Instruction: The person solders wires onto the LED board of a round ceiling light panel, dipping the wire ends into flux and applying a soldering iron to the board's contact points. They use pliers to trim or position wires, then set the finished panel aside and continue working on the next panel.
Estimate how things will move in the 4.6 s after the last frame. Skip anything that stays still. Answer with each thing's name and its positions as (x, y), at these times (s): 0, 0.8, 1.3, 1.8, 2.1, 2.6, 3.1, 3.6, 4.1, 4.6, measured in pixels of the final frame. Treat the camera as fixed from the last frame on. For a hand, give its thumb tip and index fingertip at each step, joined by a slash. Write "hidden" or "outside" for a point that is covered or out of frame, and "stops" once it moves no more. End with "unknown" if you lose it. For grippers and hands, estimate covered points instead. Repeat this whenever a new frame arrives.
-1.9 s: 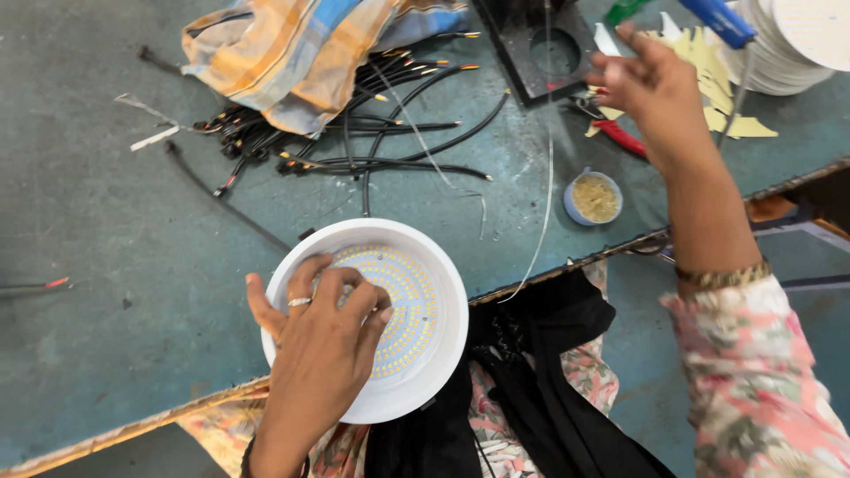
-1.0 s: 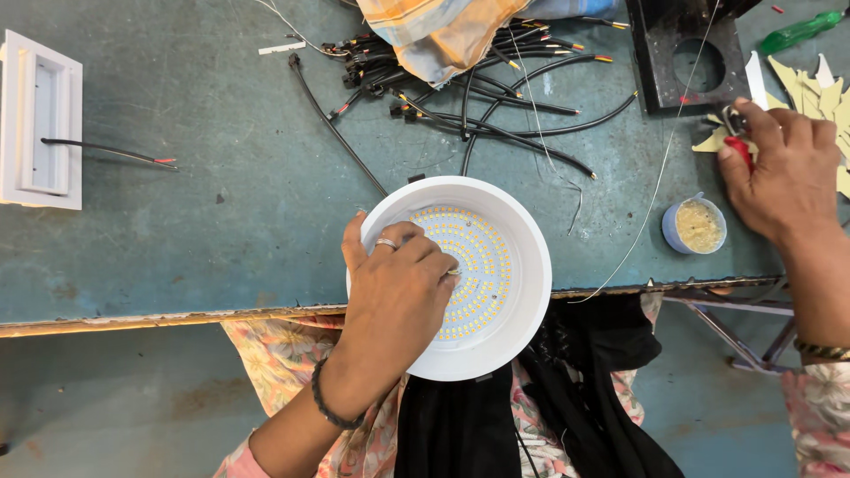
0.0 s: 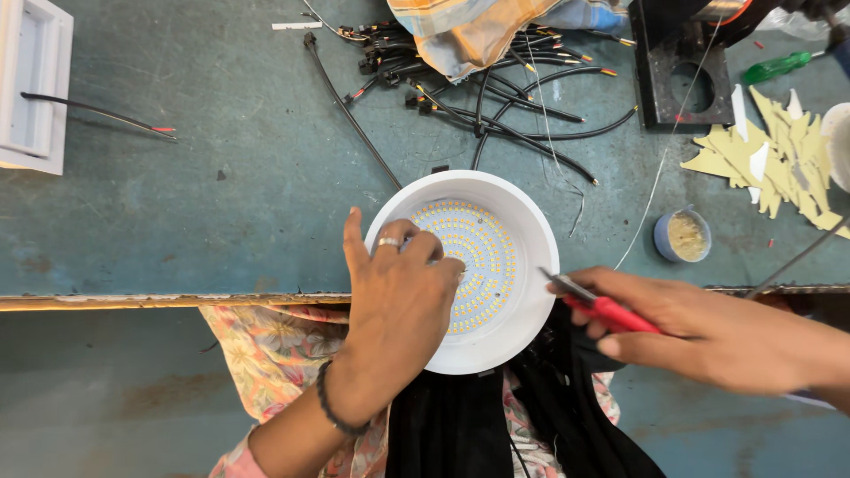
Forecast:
round white LED light panel: (461, 271) (465, 278) (463, 277) (461, 277) (461, 277) (456, 279) (447, 276) (437, 282) (428, 281) (425, 282)
red-handled cutting pliers: (600, 305) (545, 296) (540, 295) (540, 293) (539, 293) (525, 277) (565, 108) (543, 96) stops
left hand: (447, 281)/(455, 275) (457, 276)/(457, 278) (456, 278)/(456, 277) (456, 278)/(453, 278) (457, 278)/(454, 278) (457, 276)/(452, 278) (437, 280)/(443, 276) (418, 288)/(432, 280) (424, 298)/(432, 290) (423, 292)/(426, 283)
right hand: (603, 344)/(577, 301) (538, 304)/(540, 322) (528, 302)/(532, 314) (533, 307)/(537, 316) (528, 306)/(512, 310) (519, 297)/(520, 297) (559, 130)/(557, 73) (512, 240)/(517, 226) (475, 287)/(461, 272) (473, 289)/(459, 281)

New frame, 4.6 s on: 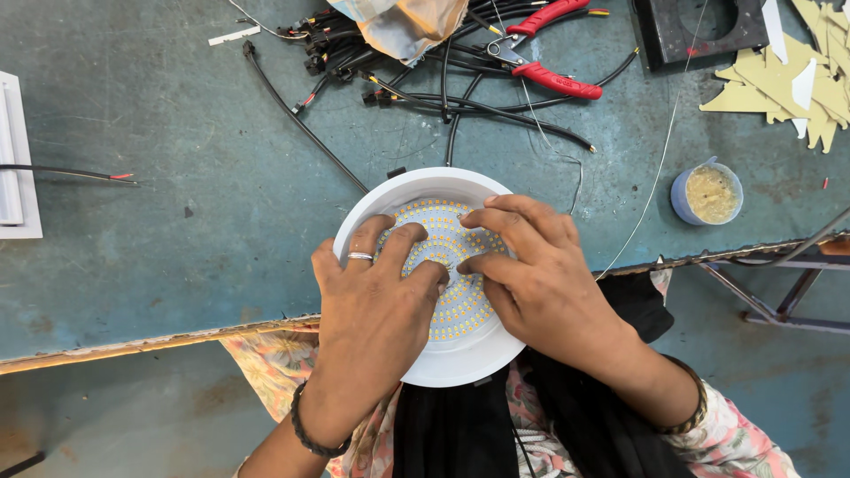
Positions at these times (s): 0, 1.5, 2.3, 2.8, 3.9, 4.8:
round white LED light panel: (434, 276) (401, 276) (450, 275) (460, 273) stops
small blue cup of flux: (707, 194) (707, 194) (513, 277) (489, 272) (481, 281) (478, 279)
left hand: (434, 287)/(436, 276) (406, 286)/(405, 274) (446, 283)/(435, 271) stops
right hand: (486, 277)/(469, 271) (678, 242)/(822, 175) (523, 318)/(538, 232) (507, 306)/(520, 221) (501, 312)/(500, 240) (500, 309)/(501, 233)

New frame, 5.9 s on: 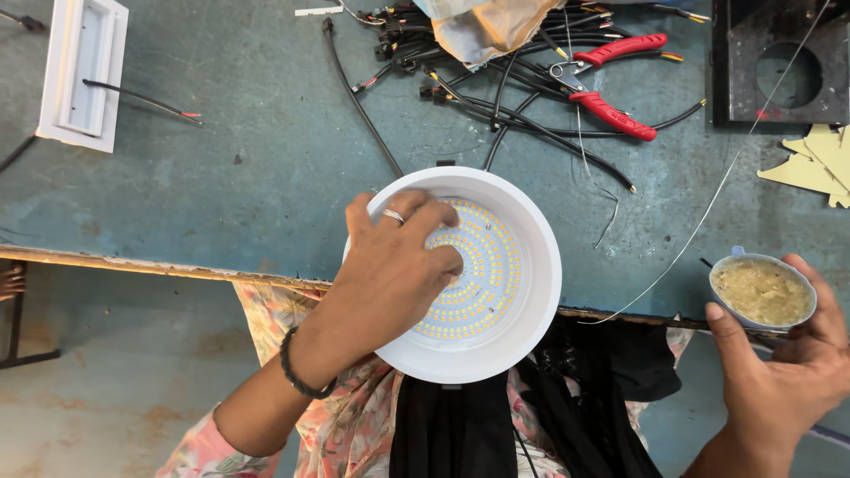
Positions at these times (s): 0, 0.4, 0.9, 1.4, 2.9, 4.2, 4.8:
left hand: (447, 276)/(449, 272) (435, 269)/(448, 272) (437, 258)/(448, 264) (438, 255)/(432, 260) (436, 282)/(425, 268) (424, 280)/(420, 274) (425, 278)/(422, 274)
right hand: (710, 309)/(785, 276) (711, 312)/(790, 277) (713, 295)/(807, 278) (709, 295)/(797, 276) (487, 376)/(508, 295) (490, 375)/(510, 294) (581, 357)/(627, 281)

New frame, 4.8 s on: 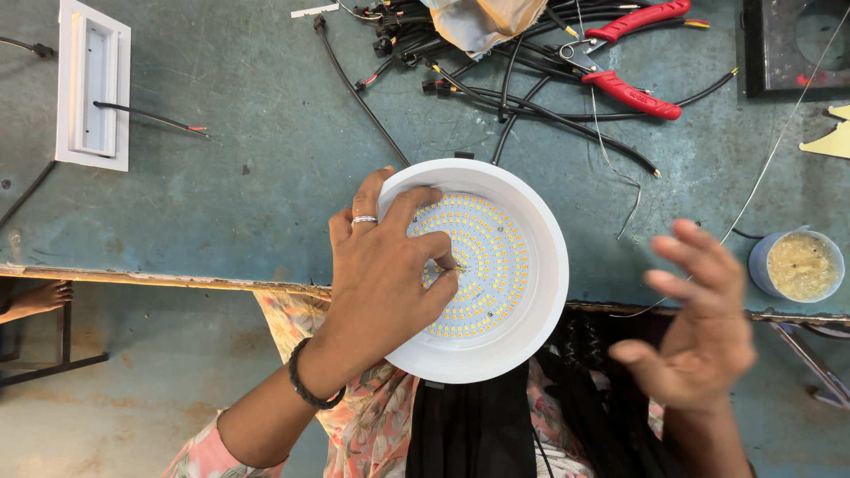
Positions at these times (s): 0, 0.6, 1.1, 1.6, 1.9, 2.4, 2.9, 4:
round white LED light panel: (461, 271) (463, 268) (442, 269) (434, 272) (440, 273) (450, 274) (456, 287) (480, 275)
blue-handled soldering iron: hidden hidden hidden outside outside outside outside (719, 386)
left hand: (444, 275)/(440, 270) (443, 276)/(444, 269) (437, 274)/(436, 265) (432, 277)/(427, 261) (436, 281)/(430, 262) (449, 279)/(443, 260) (454, 284)/(448, 272) (463, 276)/(462, 267)
right hand: (607, 351)/(656, 271) (753, 303)/(816, 255) outside outside outside outside outside/(849, 323) (701, 363)/(723, 344)

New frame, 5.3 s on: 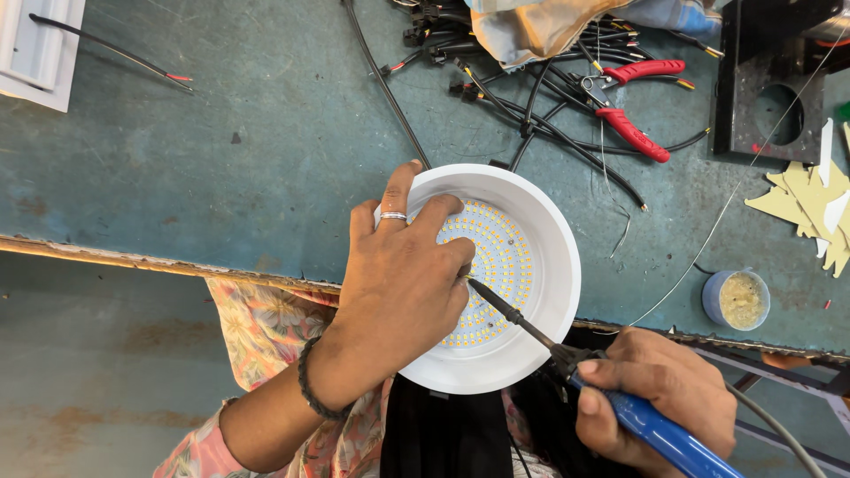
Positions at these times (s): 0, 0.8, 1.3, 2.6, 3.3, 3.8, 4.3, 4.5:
blue-handled soldering iron: (624, 406) (615, 415) (611, 423) (649, 367) (652, 363) (718, 362) (713, 364) (708, 364)
right hand: (584, 383)/(601, 367) (581, 387)/(593, 373) (581, 389)/(593, 375) (615, 341)/(619, 335) (621, 332)/(622, 334) (711, 333)/(699, 347) (704, 338)/(693, 346) (699, 340)/(688, 348)

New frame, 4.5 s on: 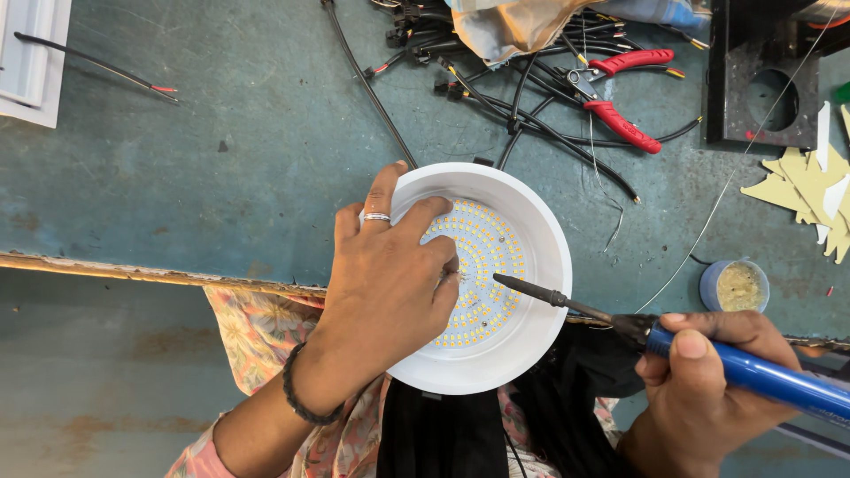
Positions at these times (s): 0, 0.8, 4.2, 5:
blue-handled soldering iron: (701, 353) (688, 366) outside outside
left hand: (447, 277)/(441, 263) (433, 277)/(434, 268) outside unknown
right hand: (691, 330)/(682, 338) (684, 341)/(676, 351) outside (451, 299)/(450, 290)

